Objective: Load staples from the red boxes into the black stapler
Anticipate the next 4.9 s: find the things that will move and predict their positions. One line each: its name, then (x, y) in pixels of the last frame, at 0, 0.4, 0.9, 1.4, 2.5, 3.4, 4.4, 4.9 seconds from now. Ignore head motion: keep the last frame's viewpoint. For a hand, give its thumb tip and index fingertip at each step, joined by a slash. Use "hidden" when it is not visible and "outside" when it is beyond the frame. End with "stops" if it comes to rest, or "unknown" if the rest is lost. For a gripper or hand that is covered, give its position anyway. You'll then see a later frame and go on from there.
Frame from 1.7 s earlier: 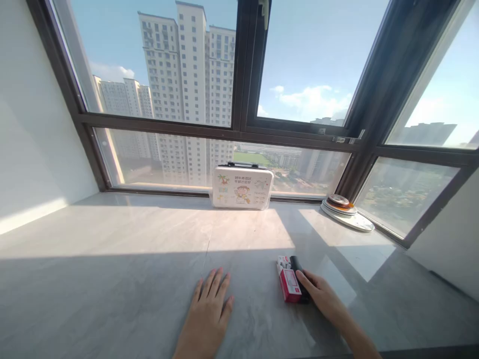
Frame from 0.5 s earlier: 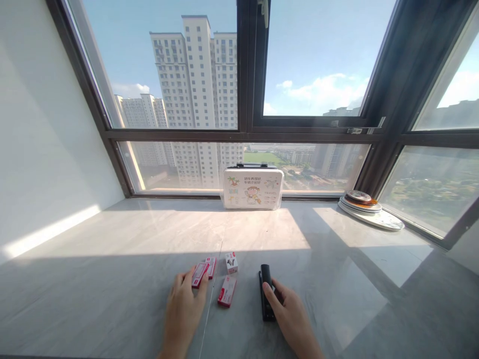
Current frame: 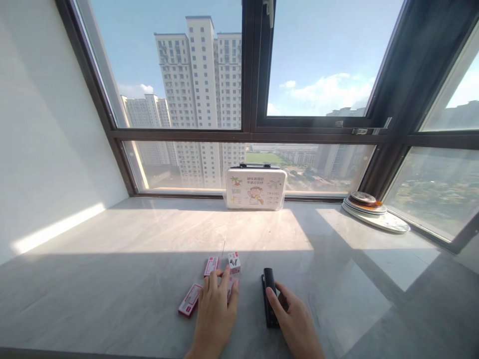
black stapler: (270, 297) (276, 292) (246, 293) (270, 284) (271, 286) (271, 286) (271, 288) (250, 282)
red staple box with sliding tray: (231, 288) (238, 301) (247, 314) (243, 308) (246, 306) (244, 309) (256, 309) (256, 309)
left hand: (233, 283)/(231, 268) (243, 299)/(237, 294) (253, 323)/(253, 291) (240, 319)/(240, 305) (238, 318)/(242, 301) (239, 321)/(242, 305) (247, 305)/(249, 294) (249, 305)/(249, 304)
right hand: (270, 289)/(268, 287) (276, 283)/(272, 276) (240, 279)/(240, 273) (311, 283)/(304, 287) (245, 282)/(243, 286) (255, 311)/(250, 313) (297, 301)/(301, 302) (243, 281)/(253, 281)

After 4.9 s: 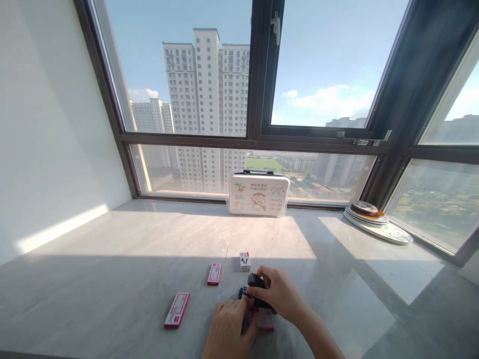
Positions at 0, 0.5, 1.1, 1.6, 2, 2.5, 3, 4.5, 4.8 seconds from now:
black stapler: (256, 290) (258, 291) (258, 288) (257, 289) (270, 304) (263, 290) (211, 284) stops
red staple box with sliding tray: (264, 321) (263, 323) hidden hidden hidden hidden hidden (199, 299) (199, 299)
red and white staple box: (177, 309) (177, 309) (181, 304) hidden hidden hidden hidden (188, 297) (186, 297)
red and white staple box: (215, 273) (215, 273) (215, 273) (215, 273) (229, 263) (235, 267) (194, 268) stops
small white printed box: (245, 261) (245, 261) (245, 261) (245, 261) (245, 261) (246, 271) (204, 272) stops
left hand: (255, 314)/(255, 313) (265, 333)/(263, 323) (198, 299)/(193, 291) (218, 300)/(217, 272) (242, 281)/(236, 259) (246, 285)/(250, 272) (199, 283)/(206, 270) (183, 277)/(187, 265) (173, 288)/(171, 270)
right hand: (250, 289)/(259, 289) (253, 287)/(259, 287) (253, 285)/(260, 287) (254, 285)/(259, 286) (261, 283)/(263, 289) (265, 275)/(259, 280) (211, 271)/(206, 266) (291, 290)/(286, 279) (316, 300)/(314, 278)

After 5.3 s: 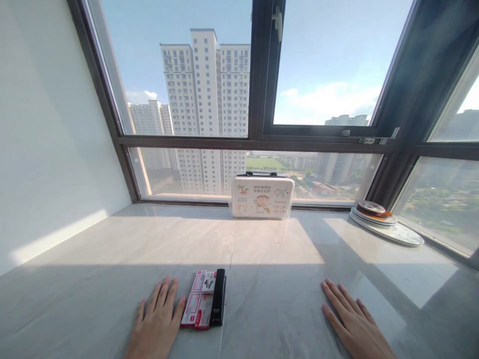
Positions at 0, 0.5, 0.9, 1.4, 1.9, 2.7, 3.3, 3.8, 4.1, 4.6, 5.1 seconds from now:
black stapler: (219, 297) (219, 297) (219, 297) (219, 297) (219, 297) (219, 297) (219, 297) (262, 298) (263, 300) (279, 289) (279, 291)
left hand: (179, 308)/(181, 288) (177, 304)/(177, 283) (176, 306)/(176, 285) (175, 313)/(178, 290) (175, 316)/(179, 291) (278, 333)/(278, 306) outside/(273, 336) (250, 349)/(258, 330) (266, 334)/(268, 307) (259, 326)/(260, 298) (216, 344)/(218, 314)
right hand: (328, 314)/(324, 286) (328, 314)/(325, 286) (331, 319)/(327, 291) (332, 326)/(329, 296) (334, 328)/(329, 298) (332, 326)/(328, 298) (243, 299)/(253, 270) (271, 302)/(257, 282) (263, 300)/(261, 290) (314, 277)/(301, 275) (306, 326)/(300, 316)

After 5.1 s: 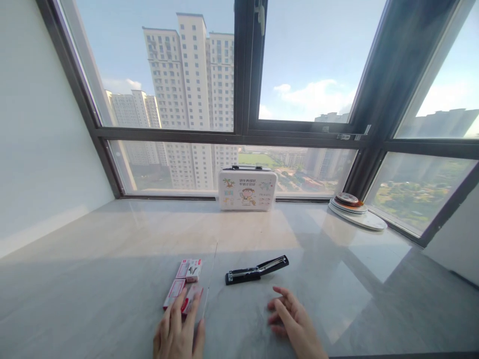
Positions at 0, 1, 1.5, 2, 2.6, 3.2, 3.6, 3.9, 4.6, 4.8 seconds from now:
black stapler: (257, 271) (257, 271) (257, 271) (257, 271) (256, 271) (256, 278) (257, 277) (260, 278) (237, 280) (258, 279)
red staple box with sliding tray: (189, 300) (249, 301) (257, 304) (257, 306) (255, 310) stops
left hand: (196, 320)/(200, 295) (242, 312)/(245, 290) (239, 313)/(245, 291) (239, 298)/(241, 294) (231, 284)/(229, 273) (236, 291)/(233, 285) (236, 291)/(233, 286) (237, 291)/(234, 286) (234, 289)/(232, 286) (231, 306)/(246, 286)
right hand: (276, 298)/(273, 292) (256, 298)/(251, 301) (270, 295)/(268, 299) (268, 314)/(267, 303) (253, 309)/(251, 304) (238, 282)/(237, 280) (247, 290)/(243, 283) (283, 277)/(281, 277) (241, 288)/(243, 276) (252, 274)/(257, 274)

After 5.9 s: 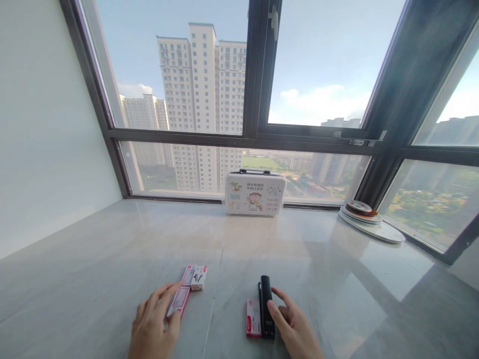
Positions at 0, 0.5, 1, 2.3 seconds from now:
red and white staple box: (178, 302) (232, 315) (254, 316) hidden
red and white staple box: (188, 275) (188, 275) (188, 275) (256, 316)
left hand: (176, 308)/(185, 285) (227, 336)/(230, 303) (214, 279)/(223, 271) (259, 329)/(248, 283)

